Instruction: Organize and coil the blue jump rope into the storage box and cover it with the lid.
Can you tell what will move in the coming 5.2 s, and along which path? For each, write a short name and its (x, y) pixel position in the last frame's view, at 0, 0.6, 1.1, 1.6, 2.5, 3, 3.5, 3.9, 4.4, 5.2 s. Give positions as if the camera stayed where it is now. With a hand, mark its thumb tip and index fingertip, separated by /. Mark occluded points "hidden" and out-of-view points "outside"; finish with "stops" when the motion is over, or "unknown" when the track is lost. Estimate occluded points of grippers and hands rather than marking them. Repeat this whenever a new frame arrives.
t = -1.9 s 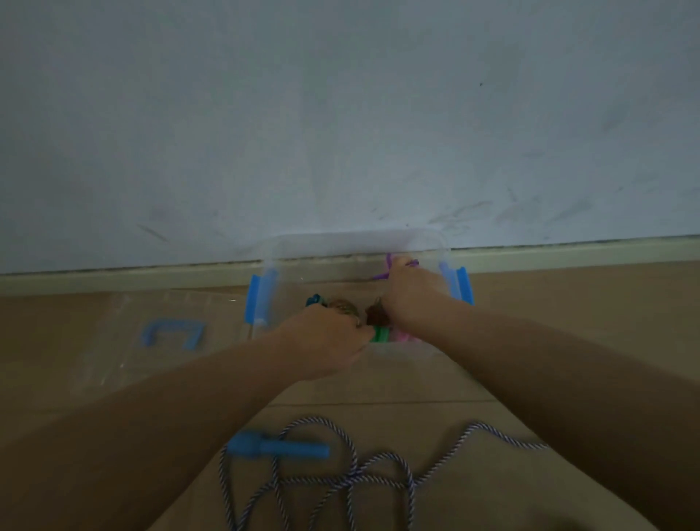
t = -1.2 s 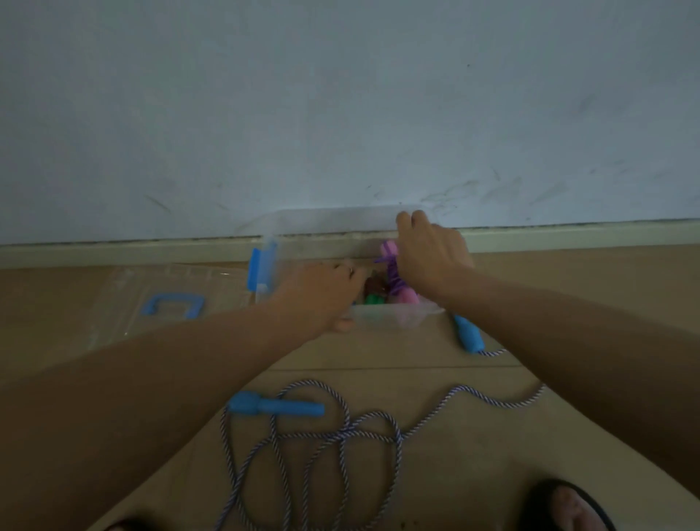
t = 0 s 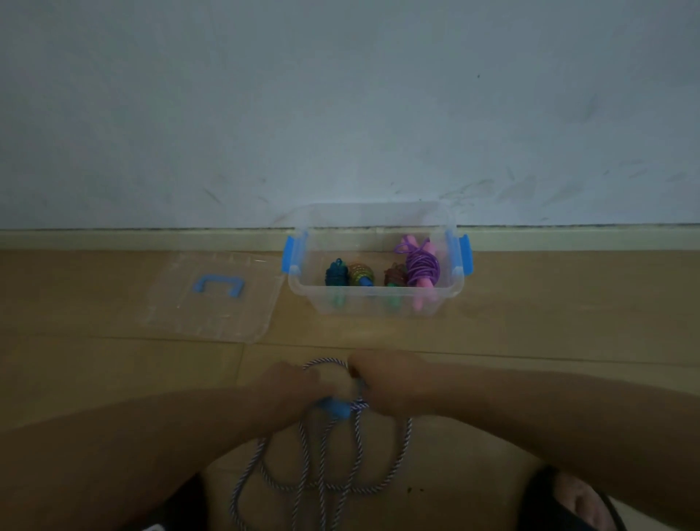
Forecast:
striped jump rope with blue handles: (339, 427) (315, 442) (247, 462) (229, 463) (255, 470) (253, 418) (98, 259) (227, 376) (100, 325) (125, 342)
left hand: (312, 393)/(326, 384) (274, 353)/(289, 374) (234, 435)/(178, 404) (223, 453)/(223, 412) (246, 481)/(257, 409) (249, 389)/(245, 351) (68, 228)/(29, 245) (267, 387)/(245, 369) (105, 314)/(96, 308) (141, 322)/(121, 314)
right hand: (364, 387)/(356, 376) (382, 346)/(377, 351) (303, 362)/(292, 353) (254, 421)/(233, 387) (219, 391)/(248, 387) (204, 313)/(242, 356) (301, 396)/(319, 417) (241, 435)/(224, 419) (334, 464)/(308, 437) (311, 450)/(301, 411)

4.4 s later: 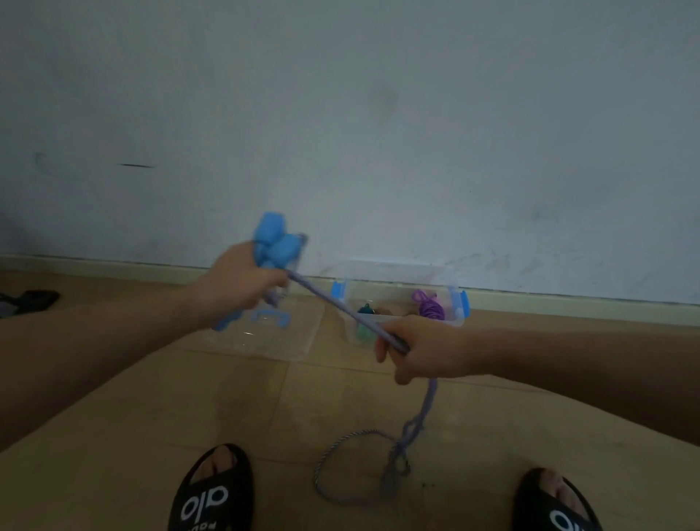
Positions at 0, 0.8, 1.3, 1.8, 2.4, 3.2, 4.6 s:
striped jump rope with blue handles: (295, 279) (303, 290) (348, 314) (340, 313) (265, 301) (352, 327) (303, 297)
left hand: (285, 280)/(283, 276) (297, 289)/(290, 283) (341, 327)/(329, 319) (348, 319)/(346, 300) (247, 299)/(236, 286) (351, 337)/(354, 334) (317, 292)/(296, 293)
right hand: (396, 378)/(382, 361) (386, 364)/(382, 341) (385, 341)/(363, 313) (381, 353)/(354, 327) (409, 349)/(411, 354) (379, 323)/(376, 326) (529, 340)/(515, 333)

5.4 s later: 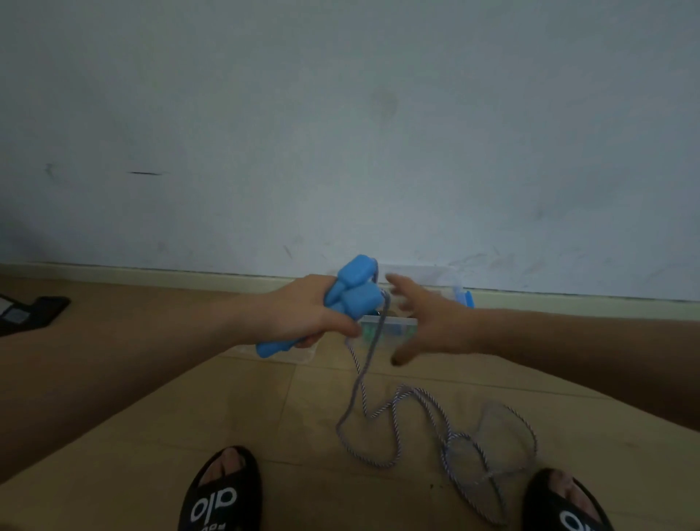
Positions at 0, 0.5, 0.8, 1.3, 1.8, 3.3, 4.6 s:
striped jump rope with blue handles: (359, 317) (364, 327) (369, 320) (369, 297) (346, 262) (357, 267) (337, 313)
left hand: (361, 327)/(346, 317) (364, 347)/(349, 335) (371, 339)/(357, 321) (357, 312)/(331, 316) (333, 282)/(313, 292) (338, 281)/(326, 284) (320, 323)/(309, 326)
right hand: (391, 365)/(382, 278) (349, 298)/(348, 287) (362, 280)/(369, 292) (392, 263)/(389, 287) (382, 305)/(378, 308) (373, 301)/(369, 328) (324, 317)/(353, 347)

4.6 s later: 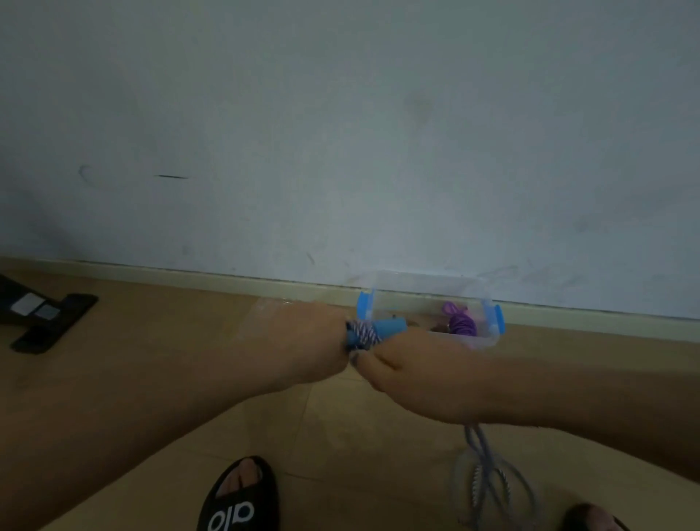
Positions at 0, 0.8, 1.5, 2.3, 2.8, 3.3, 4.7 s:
striped jump rope with blue handles: (367, 333) (378, 293) (391, 303) (388, 275) (375, 331) (430, 295) (371, 300)
left hand: (347, 341)/(335, 343) (376, 312)/(352, 319) (382, 325)/(366, 302) (368, 282)/(366, 311) (358, 334)/(339, 341) (404, 310)/(384, 330) (357, 322)/(352, 333)
right hand: (356, 341)/(387, 376) (396, 321)/(394, 347) (400, 280)/(398, 306) (378, 298)/(378, 341) (367, 261)/(406, 282) (412, 318)/(418, 329) (395, 338)/(417, 374)

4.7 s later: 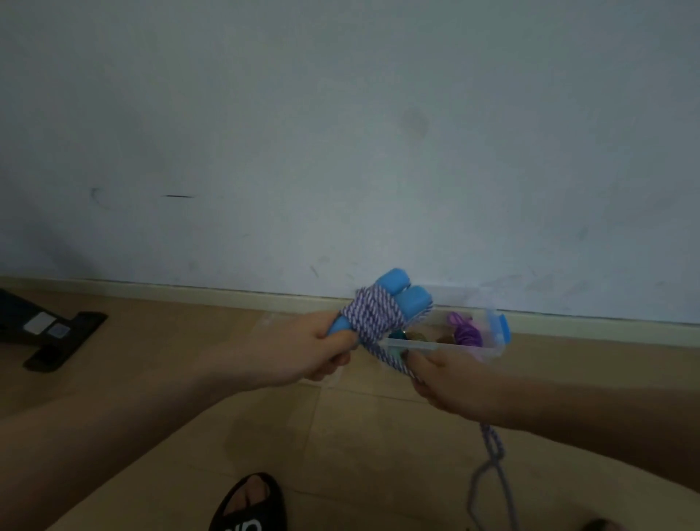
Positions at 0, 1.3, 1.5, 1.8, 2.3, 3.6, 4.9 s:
striped jump rope with blue handles: (373, 313) (388, 358) (424, 372) (424, 345) (386, 320) (400, 298) (359, 318)
left hand: (360, 334)/(355, 346) (364, 370)/(351, 376) (396, 386)/(387, 391) (409, 368)/(397, 385) (370, 343)/(355, 361) (406, 333)/(391, 313) (371, 294)/(379, 310)
right hand: (398, 350)/(420, 386) (394, 314)/(450, 333) (395, 288)/(448, 302) (446, 343)/(453, 341) (424, 308)/(449, 349) (432, 271)/(462, 306) (420, 288)/(441, 285)

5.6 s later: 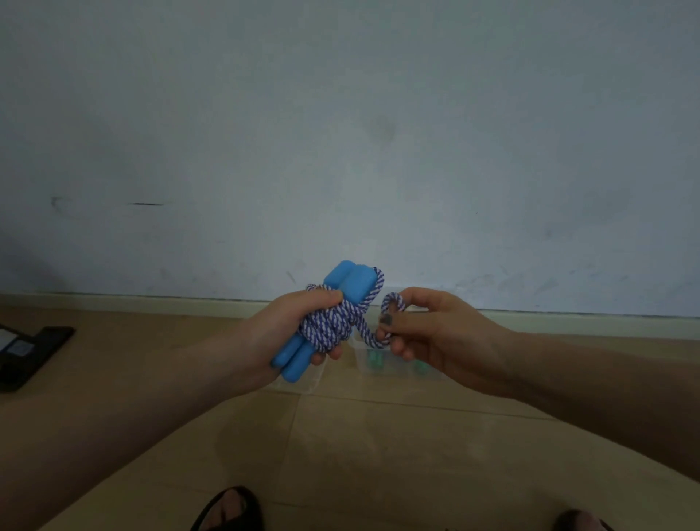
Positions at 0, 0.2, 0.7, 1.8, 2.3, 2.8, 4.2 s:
striped jump rope with blue handles: (328, 320) (327, 316) (336, 311) (350, 301) (347, 303) (349, 300) (347, 286)
left hand: (345, 298)/(351, 316) (343, 299)/(343, 309) (355, 299)/(343, 295) (368, 291)/(352, 285) (364, 293)/(350, 288) (366, 289)/(350, 286) (368, 290)/(345, 279)
right hand: (381, 322)/(389, 317) (382, 315)/(378, 309) (385, 296)/(385, 310) (391, 281)/(386, 286) (392, 287)/(386, 294) (391, 282)/(394, 278) (371, 270)/(366, 276)

